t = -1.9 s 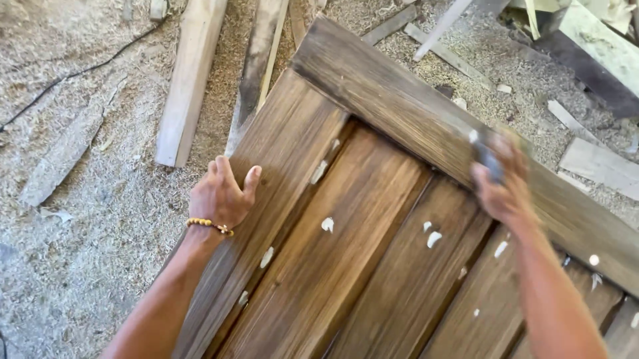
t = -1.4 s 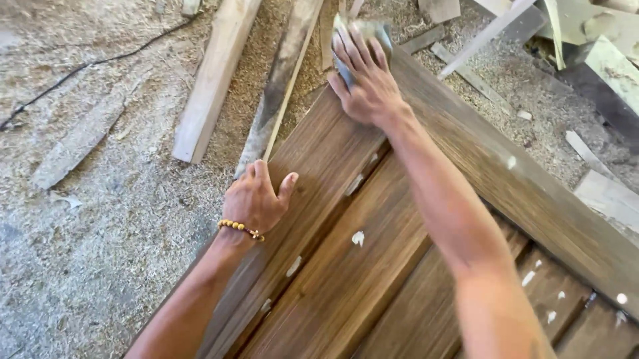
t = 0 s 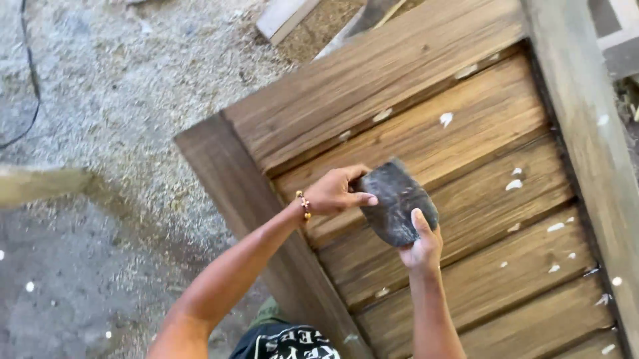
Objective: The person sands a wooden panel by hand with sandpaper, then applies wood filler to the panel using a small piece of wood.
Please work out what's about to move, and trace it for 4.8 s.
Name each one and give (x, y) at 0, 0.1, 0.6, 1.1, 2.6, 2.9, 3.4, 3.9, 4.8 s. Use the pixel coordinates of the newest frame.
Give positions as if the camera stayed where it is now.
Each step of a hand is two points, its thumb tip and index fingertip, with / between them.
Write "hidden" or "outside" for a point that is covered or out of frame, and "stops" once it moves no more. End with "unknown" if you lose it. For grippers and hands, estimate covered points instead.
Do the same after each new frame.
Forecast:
folded sandpaper sheet: (396, 201) (386, 223) (342, 228) (293, 190) (294, 196) (327, 257) (340, 268) (349, 273) (367, 313)
left hand: (378, 200)/(377, 179) (365, 223)/(364, 205) (247, 152)/(222, 134) stops
right hand: (417, 214)/(408, 194) (400, 234)/(390, 212) (330, 249)/(336, 223) (274, 197)/(275, 187) (283, 230)/(282, 195) (323, 285)/(318, 252) (332, 292)/(341, 279) (321, 278)/(323, 265) (346, 323)/(350, 306)

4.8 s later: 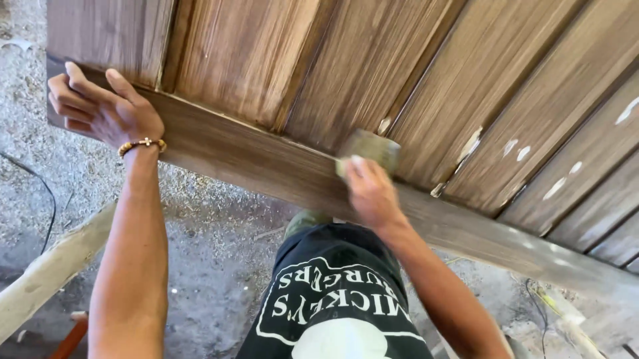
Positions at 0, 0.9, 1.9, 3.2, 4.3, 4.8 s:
folded sandpaper sheet: (369, 154) (391, 165) (470, 195) (562, 234) (625, 258) outside
left hand: (109, 76)/(66, 62) (345, 168)/(349, 158) (416, 192)/(419, 188) (453, 208)/(457, 204) (556, 235)/(552, 237) (595, 261)/(603, 255)
right hand: (354, 176)/(347, 159) (379, 187)/(377, 169) (458, 215)/(457, 201) (547, 248)/(548, 237) (611, 271)/(612, 261) (626, 276)/(631, 266)

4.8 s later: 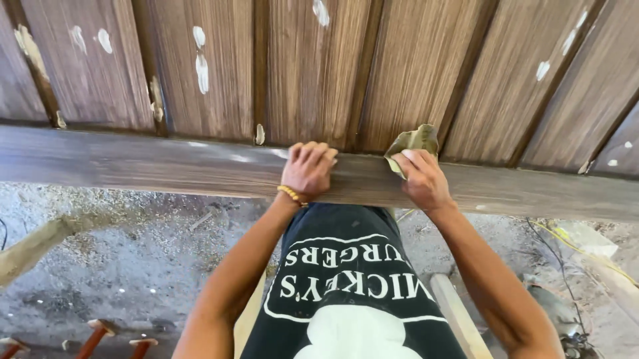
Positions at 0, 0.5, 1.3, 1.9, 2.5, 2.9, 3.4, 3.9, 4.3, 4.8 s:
folded sandpaper sheet: (413, 147) (396, 144) (496, 162) (483, 156) (563, 161) (585, 161) (621, 160) (635, 165) outside outside
left hand: (332, 161)/(332, 151) (323, 155)/(321, 146) (419, 166)/(416, 160) (430, 170)/(439, 163) (514, 181)/(524, 169) (601, 207)/(611, 174) (617, 185)/(630, 174) (627, 189)/outside outside outside
right hand: (396, 173)/(384, 157) (382, 173)/(371, 154) (485, 181)/(477, 169) (476, 182)/(469, 168) (557, 187)/(553, 173) (565, 193)/(568, 179) outside outside outside outside

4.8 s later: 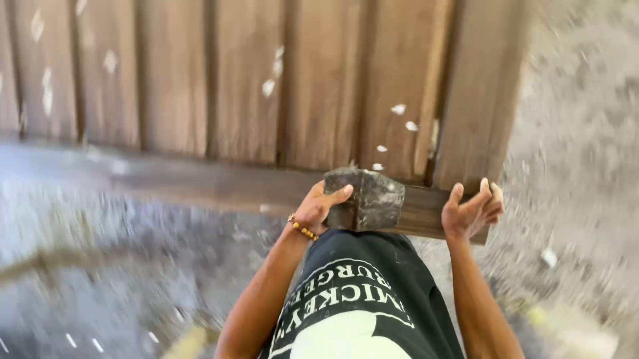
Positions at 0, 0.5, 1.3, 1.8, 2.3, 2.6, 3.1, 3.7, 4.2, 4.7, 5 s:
folded sandpaper sheet: (364, 199) (398, 297) (419, 142) (424, 136) (443, 46) outside outside (436, 129) outside outside (447, 34)
left hand: (351, 188)/(358, 181) (381, 317)/(381, 295) (450, 153)/(446, 136) (449, 122)/(441, 116) (462, 27)/(458, 12) outside outside (453, 132)/(440, 121) outside outside (462, 51)/(452, 13)
right hand: (455, 184)/(478, 177) (404, 274)/(401, 270) outside outside outside outside outside outside outside outside outside

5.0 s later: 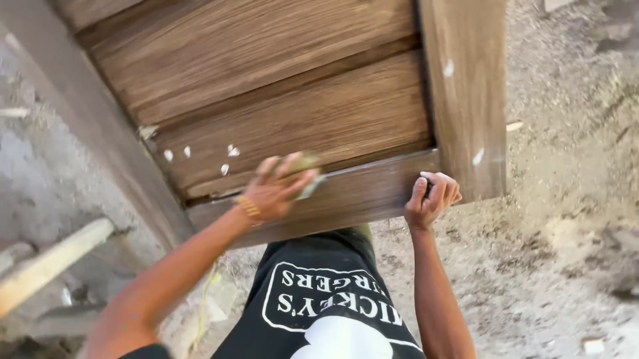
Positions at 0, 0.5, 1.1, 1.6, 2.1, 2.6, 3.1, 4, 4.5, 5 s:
folded sandpaper sheet: (303, 173) (284, 188) (237, 196) (228, 190) (201, 205) (274, 183) (380, 153) (14, 233) outside outside
left hand: (294, 190)/(317, 170) (258, 203)/(262, 189) (141, 213)/(119, 218) (138, 215)/(115, 220) (135, 217)/(110, 222) (136, 216)/(113, 220) (137, 214)/(115, 219) (12, 238)/(25, 228) outside outside
right hand: (420, 176)/(421, 174) (290, 196)/(290, 182) (239, 203)/(223, 203) (228, 201)/(227, 197) (205, 210)/(195, 210) (274, 194)/(264, 191) (386, 168)/(371, 160) (9, 241)/(10, 230) outside outside

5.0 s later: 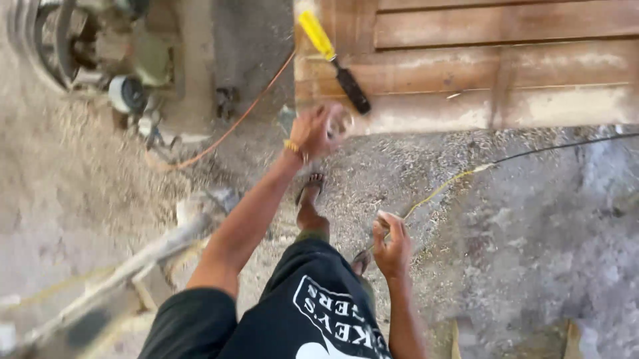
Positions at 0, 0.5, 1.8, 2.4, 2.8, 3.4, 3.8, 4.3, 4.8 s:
folded sandpaper sheet: (288, 120) (414, 316) outside outside outside outside outside outside outside
small round cup of wood filler: (338, 124) (425, 309) outside outside outside outside outside outside outside
left hand: (343, 135)/(337, 109) (418, 334)/(451, 312) outside outside outside outside outside outside outside
right hand: (377, 226)/(383, 217) (428, 339)/(453, 333) outside outside outside outside outside outside outside

